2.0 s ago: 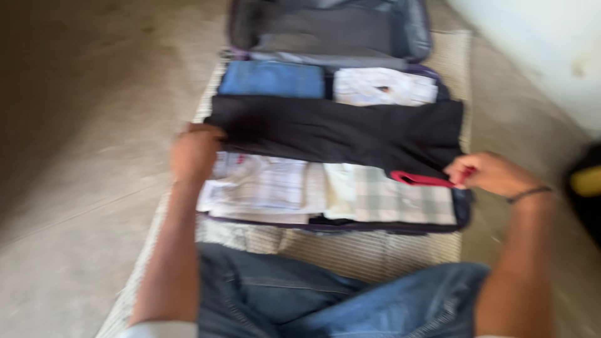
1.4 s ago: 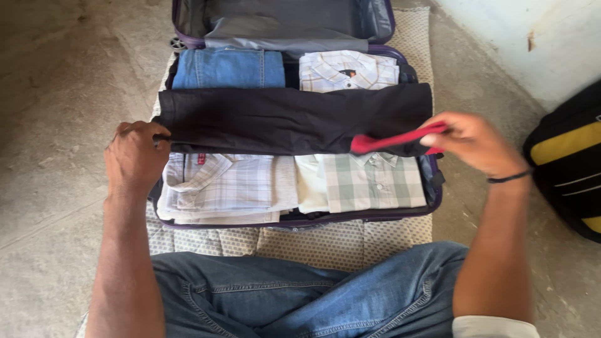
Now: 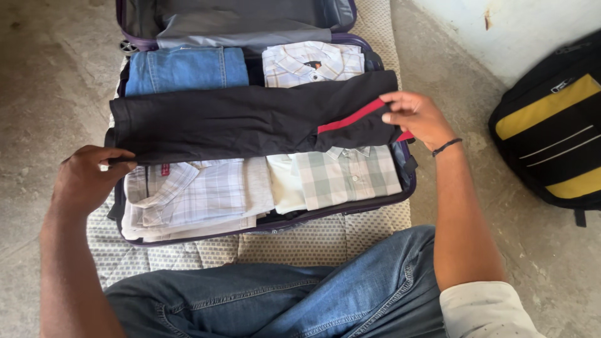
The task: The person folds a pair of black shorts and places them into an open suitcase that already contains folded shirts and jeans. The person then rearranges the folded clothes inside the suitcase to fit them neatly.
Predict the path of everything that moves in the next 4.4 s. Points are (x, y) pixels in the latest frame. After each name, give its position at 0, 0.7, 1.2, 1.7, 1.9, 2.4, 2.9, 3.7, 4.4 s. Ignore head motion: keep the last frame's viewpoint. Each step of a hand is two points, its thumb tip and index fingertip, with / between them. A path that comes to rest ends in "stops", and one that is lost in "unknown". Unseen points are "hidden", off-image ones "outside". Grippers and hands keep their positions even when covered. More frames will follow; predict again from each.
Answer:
black garment with red trim: (261, 122) (263, 119) (269, 120) (272, 118) (270, 116) (275, 117) (276, 120) (282, 118) (272, 120)
left hand: (132, 166)/(125, 156) (132, 168)/(129, 154) (251, 135)/(248, 119) (327, 107)/(324, 85) (326, 109)/(320, 83) (328, 137)/(322, 120) (341, 128)/(327, 101) (154, 116)/(130, 106) (137, 131)/(126, 135)
right hand: (386, 118)/(384, 100) (382, 96)/(384, 81) (395, 93)/(397, 87) (379, 108)/(384, 93) (380, 105)/(384, 93) (360, 113)/(361, 103) (339, 119)/(343, 96) (337, 117)/(340, 95) (327, 115)/(330, 94)

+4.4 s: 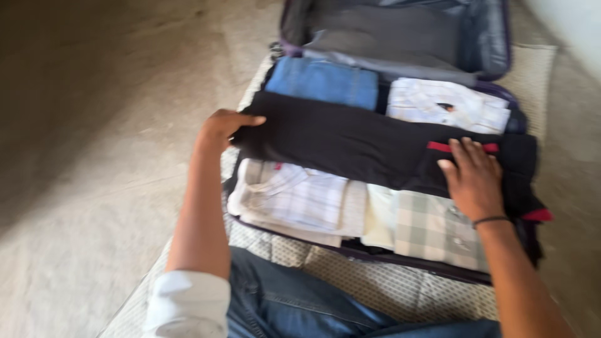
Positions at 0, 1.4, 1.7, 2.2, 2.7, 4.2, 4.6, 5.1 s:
black garment with red trim: (380, 148) (387, 148) (390, 149) (387, 152) (384, 160) (387, 151) stops
left hand: (258, 123)/(247, 123) (260, 144)/(247, 116) (258, 134)/(261, 116) (255, 147)/(255, 143) (248, 160)/(251, 159) (264, 131)/(253, 116) (266, 109)/(253, 113) (280, 107)/(264, 92)
right hand: (442, 162)/(452, 140) (520, 172)/(519, 135) (564, 171)/(566, 157) (583, 208)/(581, 204) (560, 232)/(563, 229) (524, 149)/(546, 120) (515, 155)/(535, 134) (513, 151)/(547, 126)

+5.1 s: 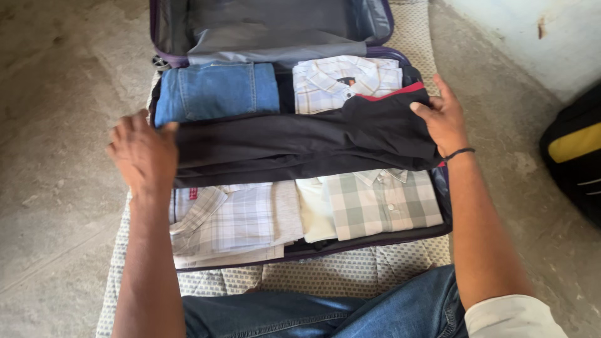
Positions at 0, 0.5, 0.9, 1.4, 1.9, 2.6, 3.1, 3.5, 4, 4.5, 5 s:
black garment with red trim: (300, 146) (297, 144) (326, 140) (321, 142) (306, 141) (304, 140) (324, 138) (327, 144) (336, 142) (332, 144) (316, 136)
left hand: (176, 129)/(152, 118) (283, 121)/(274, 99) (392, 94)/(392, 77) (384, 69)/(376, 44) (227, 138)/(211, 111) (224, 140)/(200, 118) (333, 160)/(330, 122) (387, 84)/(381, 61) (393, 81)/(382, 65) (388, 73)/(380, 52) (389, 144)/(427, 133)
right hand: (413, 108)/(434, 78) (414, 113)/(425, 69) (421, 111)/(439, 72) (415, 123)/(417, 115) (409, 118)/(418, 115) (417, 108)/(426, 115) (423, 99)/(436, 114) (413, 112)/(409, 118) (421, 111)/(411, 117) (423, 114)/(413, 107) (420, 96)/(408, 116)

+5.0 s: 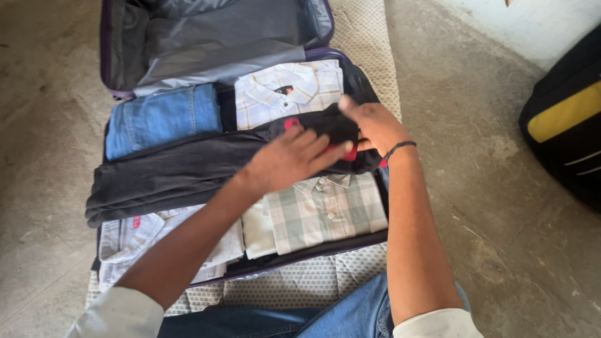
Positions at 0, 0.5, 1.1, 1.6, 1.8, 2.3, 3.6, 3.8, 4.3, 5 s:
black garment with red trim: (239, 161) (222, 157) (222, 165) (238, 165) (238, 163) (236, 168) (262, 159) (257, 161) (254, 168) (238, 166)
left hand: (311, 159)/(343, 142) (277, 139)/(298, 121) (277, 144)/(283, 129) (325, 144)/(315, 122) (327, 148)/(310, 118) (310, 133)/(300, 112) (244, 149)/(223, 133) (195, 164)/(177, 147) (164, 187)/(150, 169) (101, 193)/(117, 209)
right hand: (345, 101)/(348, 121) (344, 130)/(348, 119) (344, 124)/(357, 117) (337, 110)/(334, 112) (351, 110)/(352, 111) (312, 115)/(311, 103) (298, 129)/(314, 109) (298, 130)/(315, 111) (286, 143)/(296, 119) (360, 99)/(343, 89)

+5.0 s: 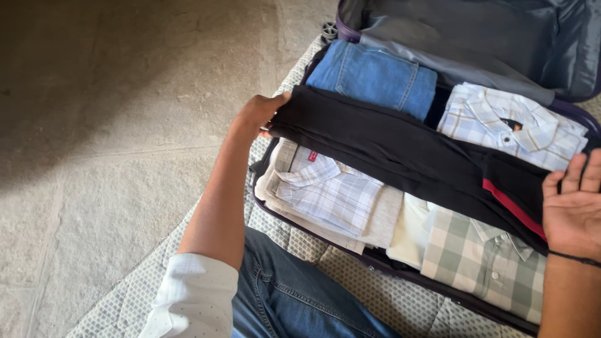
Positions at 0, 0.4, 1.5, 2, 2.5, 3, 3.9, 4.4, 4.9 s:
black garment with red trim: (413, 155) (417, 156) (426, 158) (425, 153) (422, 175) (416, 168) (425, 173) (430, 177) (430, 173)
left hand: (289, 94)/(280, 113) (299, 99)/(275, 123) (293, 79)/(294, 97) (300, 107)/(295, 64) (310, 88)/(318, 66) (315, 121)/(325, 94) (293, 154)/(315, 105) (313, 118)/(303, 109) (322, 118)/(314, 113)
right hand: outside (596, 181)/(577, 172) outside/(552, 171) (419, 152)/(382, 147) (342, 82)/(334, 95) (342, 102)/(351, 95) (322, 144)/(345, 103) (349, 115)/(364, 106) (345, 124)/(348, 107)

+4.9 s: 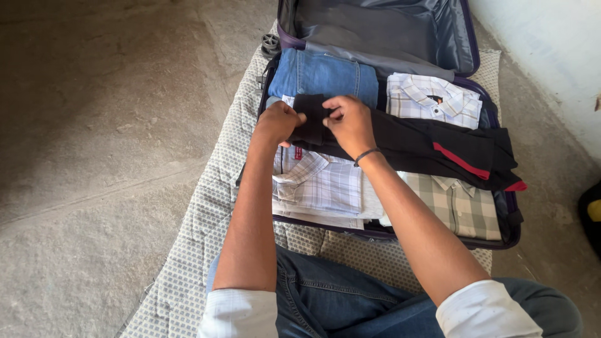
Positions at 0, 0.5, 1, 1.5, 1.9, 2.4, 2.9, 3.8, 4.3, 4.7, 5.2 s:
black garment with red trim: (404, 144) (408, 143) (417, 143) (425, 141) (425, 142) (424, 142) (428, 144) (425, 141) (421, 139) (431, 143) (444, 142)
left hand: (304, 120)/(293, 118) (317, 114)/(305, 112) (325, 116)/(333, 108) (346, 119)/(346, 124) (347, 120)/(346, 122) (351, 123)/(345, 119) (353, 145)/(346, 104) (352, 137)/(346, 114) (354, 136)/(349, 112) (357, 137)/(351, 113) (368, 125)/(367, 102)
right hand: (326, 121)/(326, 106) (341, 91)/(329, 107) (339, 118)/(336, 112) (360, 117)/(352, 111) (366, 123)/(372, 113) (358, 124)/(353, 116) (358, 134)/(357, 106) (324, 83)/(336, 103) (324, 89)/(352, 100) (376, 105)/(372, 117) (384, 108)/(374, 118)

